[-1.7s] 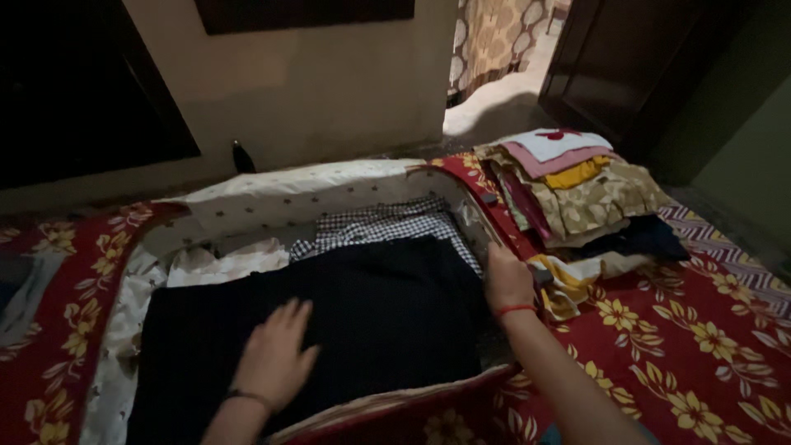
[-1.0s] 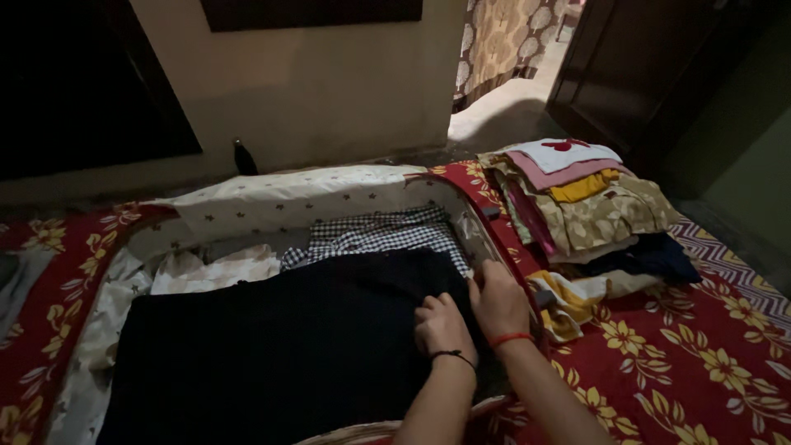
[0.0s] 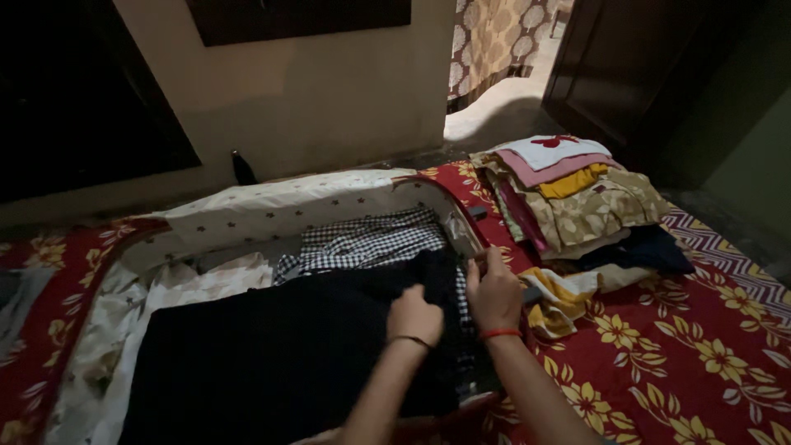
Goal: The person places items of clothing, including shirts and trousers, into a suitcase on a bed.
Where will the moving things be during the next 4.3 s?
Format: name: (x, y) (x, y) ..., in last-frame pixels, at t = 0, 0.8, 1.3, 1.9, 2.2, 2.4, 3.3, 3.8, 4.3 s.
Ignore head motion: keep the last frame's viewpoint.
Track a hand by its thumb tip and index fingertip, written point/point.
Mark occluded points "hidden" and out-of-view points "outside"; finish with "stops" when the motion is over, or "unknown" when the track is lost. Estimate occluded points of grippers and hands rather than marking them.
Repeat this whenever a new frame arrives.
black folded trousers: (303, 352) (321, 351) (319, 348) stops
left hand: (429, 303)/(426, 294) (480, 376)/(464, 386) (470, 380)/(464, 365) (470, 391)/(467, 305) (473, 360)/(476, 300) (478, 360)/(473, 307) (293, 356)/(246, 314) (248, 328)/(229, 301) (272, 310)/(251, 276)
right hand: (472, 262)/(479, 259) (471, 263)/(478, 261) (470, 262)/(478, 259) (478, 260)/(486, 258) (478, 266)/(481, 256) (474, 268)/(481, 260) (417, 319)/(428, 267) (390, 290)/(411, 261) (355, 286)/(374, 250)

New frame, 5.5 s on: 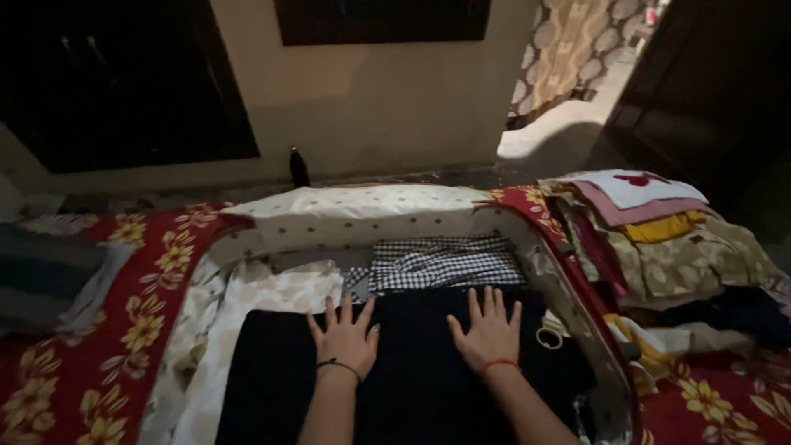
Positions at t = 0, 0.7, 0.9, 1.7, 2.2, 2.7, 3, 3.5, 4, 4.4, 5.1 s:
white shirt with red butterfly: (640, 188) (640, 188) (640, 188) (640, 188) (656, 180) (669, 183) (671, 208) (667, 202) (741, 263) (768, 293) (365, 264)
left hand: (376, 330)/(369, 299) (508, 316)/(486, 278) (584, 302)/(569, 271) (626, 300)/(607, 302) (621, 301)/(606, 303) (616, 303)/(606, 306) (617, 306)/(603, 306) (611, 303)/(599, 303) (711, 344)/(632, 289) (631, 320)/(599, 280) (243, 272)/(270, 250)
right hand: (450, 318)/(475, 289) (523, 311)/(530, 276) (590, 297)/(587, 280) (643, 214)/(646, 205) (627, 211)/(639, 203) (709, 206)/(706, 201) (692, 248)/(687, 229) (729, 205)/(725, 199) (781, 184)/(757, 192) (762, 177)/(754, 182) (486, 268)/(471, 251)

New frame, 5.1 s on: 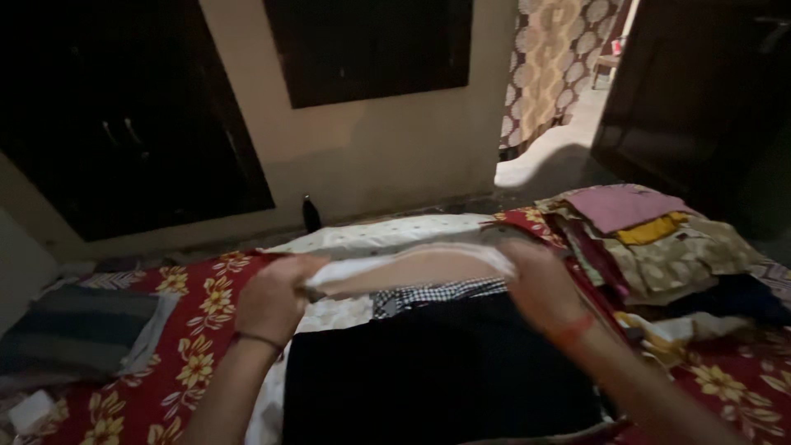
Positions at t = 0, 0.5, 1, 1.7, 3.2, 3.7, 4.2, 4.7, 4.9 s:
white shirt with red butterfly: (408, 268) (371, 383) (364, 378) (375, 380) (345, 324) (351, 325) (344, 324) (337, 321) (337, 321)
left hand: (305, 283)/(326, 264) (278, 387)/(282, 388) (292, 392)/(276, 385) (322, 337)/(283, 339) (292, 302)/(277, 280) (287, 317)/(272, 277) (291, 299)/(281, 286) (325, 316)/(303, 293) (324, 318)/(302, 292)
right hand: (507, 265)/(493, 252) outside (405, 344)/(410, 336) (433, 381)/(448, 373) (395, 294)/(394, 292) (397, 306)/(409, 277) (382, 313)/(400, 281) (355, 316)/(369, 289) (354, 317)/(368, 290)

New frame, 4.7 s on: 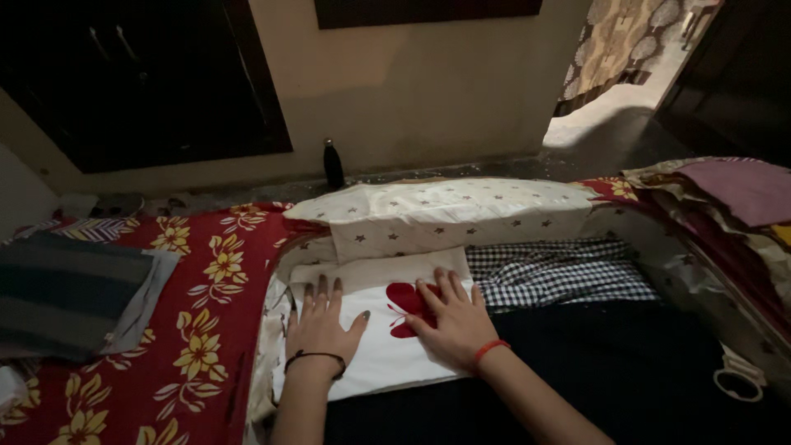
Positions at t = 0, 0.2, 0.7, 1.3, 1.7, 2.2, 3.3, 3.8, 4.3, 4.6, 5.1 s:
pink folded shirt: (744, 189) (744, 189) (744, 189) (744, 189) (744, 189) (744, 189) (744, 189) (744, 189) (749, 184) (754, 176) (776, 193)
left hand: (365, 316)/(334, 281) (365, 318)/(334, 280) (385, 321)/(362, 285) (381, 328)/(360, 289) (381, 329)/(362, 289) (434, 354)/(409, 316) outside/(752, 246) outside/(788, 252) outside outside outside
right hand: (408, 321)/(422, 281) (407, 322)/(421, 282) (410, 330)/(421, 291) (443, 335)/(453, 302) (448, 334)/(456, 304) (445, 330)/(453, 299) (726, 307)/(723, 279) outside (759, 187)/(753, 187) (768, 183)/(767, 184) outside

